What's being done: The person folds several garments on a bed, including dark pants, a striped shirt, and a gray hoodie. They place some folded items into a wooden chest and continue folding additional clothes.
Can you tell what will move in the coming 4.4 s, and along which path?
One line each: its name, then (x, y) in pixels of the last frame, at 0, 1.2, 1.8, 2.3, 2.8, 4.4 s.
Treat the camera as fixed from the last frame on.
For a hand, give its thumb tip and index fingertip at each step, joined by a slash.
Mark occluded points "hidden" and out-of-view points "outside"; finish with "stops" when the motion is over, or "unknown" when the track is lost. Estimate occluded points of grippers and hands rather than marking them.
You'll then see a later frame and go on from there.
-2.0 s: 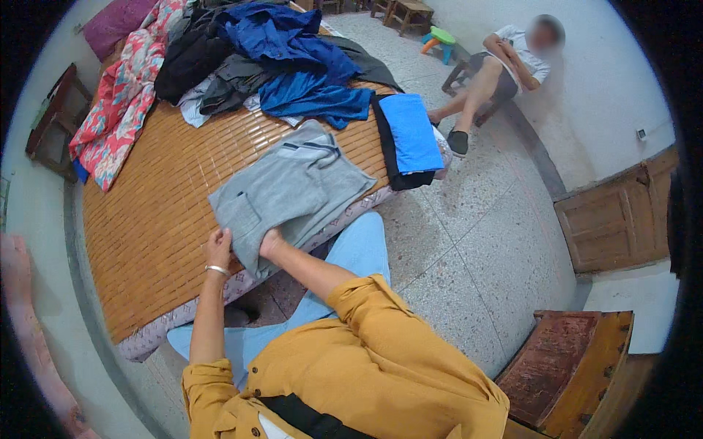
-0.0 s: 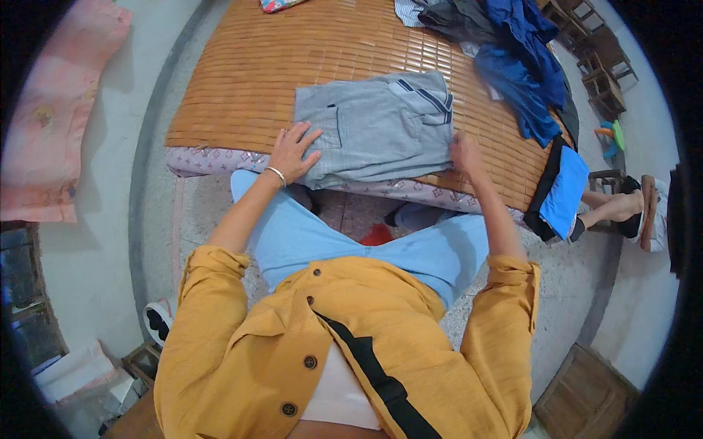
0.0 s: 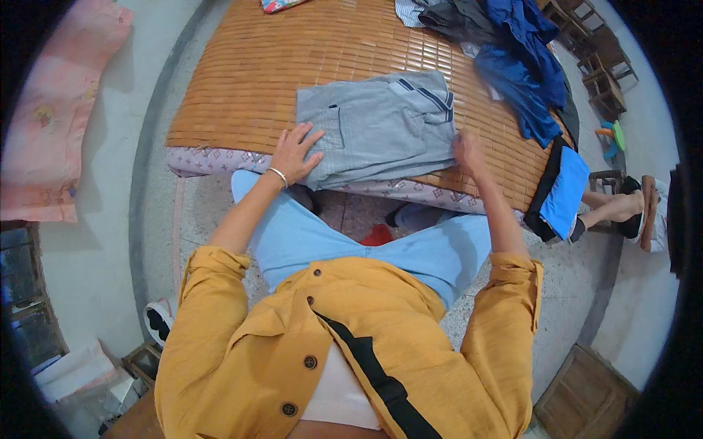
light gray garment with striped trim: (377, 127) (356, 126) (359, 127) (354, 142) (347, 130) (352, 126)
left hand: (320, 156)/(322, 134) (338, 176)/(359, 152) (345, 186)/(368, 165) (334, 199)/(355, 183) (307, 161)/(316, 162) (355, 182)/(354, 150)
right hand: (453, 141)/(459, 136) (417, 195)/(404, 145) (420, 184)/(402, 157) (405, 194)/(399, 185) (373, 123)/(375, 107) (353, 191)/(347, 180)

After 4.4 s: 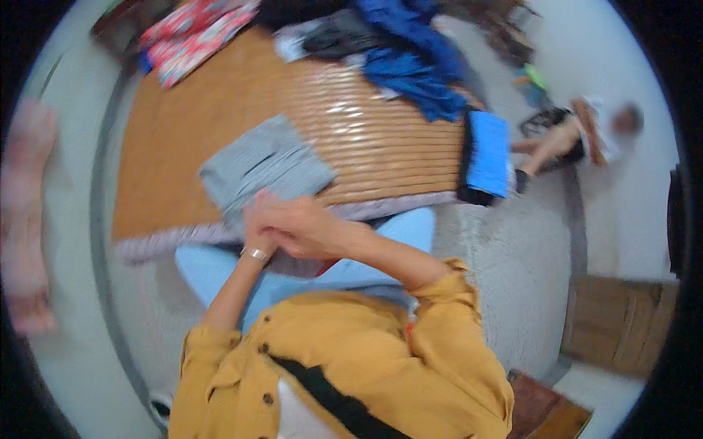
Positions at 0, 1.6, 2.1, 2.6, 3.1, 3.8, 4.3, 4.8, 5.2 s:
light gray garment with striped trim: (267, 173) (255, 183) (242, 191) (265, 183) (257, 178) (252, 175) (261, 175) (149, 178) (139, 172)
left hand: (285, 223)/(276, 195) (287, 230)/(282, 191) (276, 234)/(271, 193) (254, 238)/(259, 207) (221, 173)/(228, 173) (224, 183)/(211, 173) (260, 185)/(255, 175) (143, 200)/(136, 199) (180, 189)/(172, 173)
right hand: (270, 236)/(261, 228) (544, 282)/(545, 280) (312, 195)/(290, 182) (312, 191)/(295, 181) (309, 136)/(304, 118) (324, 146)/(327, 136) (345, 154)/(341, 150) (406, 109)/(406, 103) (401, 103)/(404, 99)

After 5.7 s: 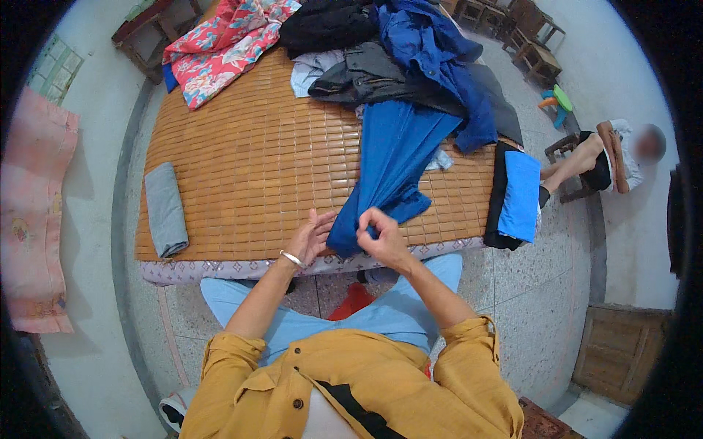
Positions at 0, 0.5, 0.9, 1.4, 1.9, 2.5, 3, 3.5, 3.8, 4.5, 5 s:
teal blue garment: (390, 170) (374, 187) (374, 187) (374, 187) (374, 187) (358, 211) (433, 198) (461, 214) stops
dark blue jacket: (434, 57) (434, 57) (428, 53) (367, 175) (333, 202) (252, 203) (290, 240) (269, 249) (319, 232) (326, 237) (339, 235)
left hand: (320, 214)/(335, 213) (311, 215)/(311, 191) (312, 218)/(314, 192) (321, 220)/(306, 196) (247, 240)/(273, 221) (168, 265)/(173, 245) (194, 297)/(199, 274) (173, 251)/(175, 243) (217, 241)/(218, 237) (262, 255)/(264, 235) (295, 312)/(306, 298)
right hand: (361, 233)/(364, 230) (417, 126)/(420, 108) (379, 101)/(378, 96) (287, 309)/(280, 308) (343, 243)/(338, 231) (365, 222)/(364, 206) (447, 165)/(454, 161) (407, 139)/(401, 141) (453, 190)/(446, 185) (371, 227)/(371, 223) (365, 225)/(361, 217)

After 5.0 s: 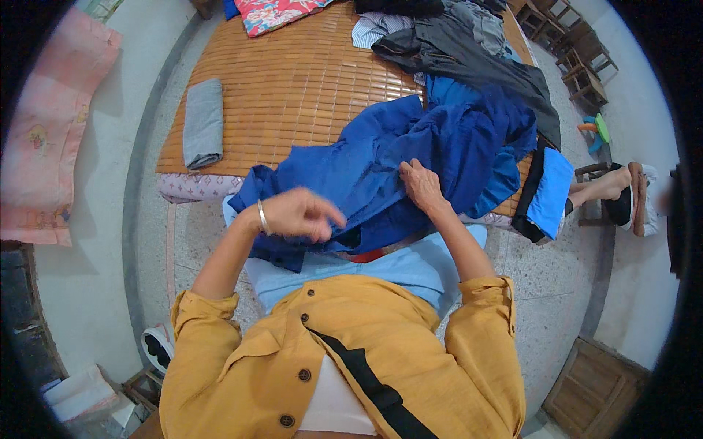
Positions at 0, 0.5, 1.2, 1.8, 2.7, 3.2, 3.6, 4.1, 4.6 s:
dark blue jacket: (384, 173) (394, 177) (398, 133) (438, 111) (394, 130) (390, 146) (397, 142) (384, 157) (385, 156)
left hand: (327, 237)/(341, 226) (355, 164)/(347, 148) (239, 59)/(308, 9) (309, 155)/(315, 108) (227, 159)/(220, 138) (227, 189)/(227, 178) (213, 154)/(220, 143) (220, 134)/(212, 121) (360, 228)/(368, 206)
right hand: (405, 177)/(403, 168) (361, 243)/(363, 218) (346, 203)/(342, 183) (429, 163)/(430, 141) (420, 195)/(412, 186) (404, 234)/(408, 229) (476, 191)/(473, 186) (406, 264)/(403, 253) (331, 289)/(317, 276)

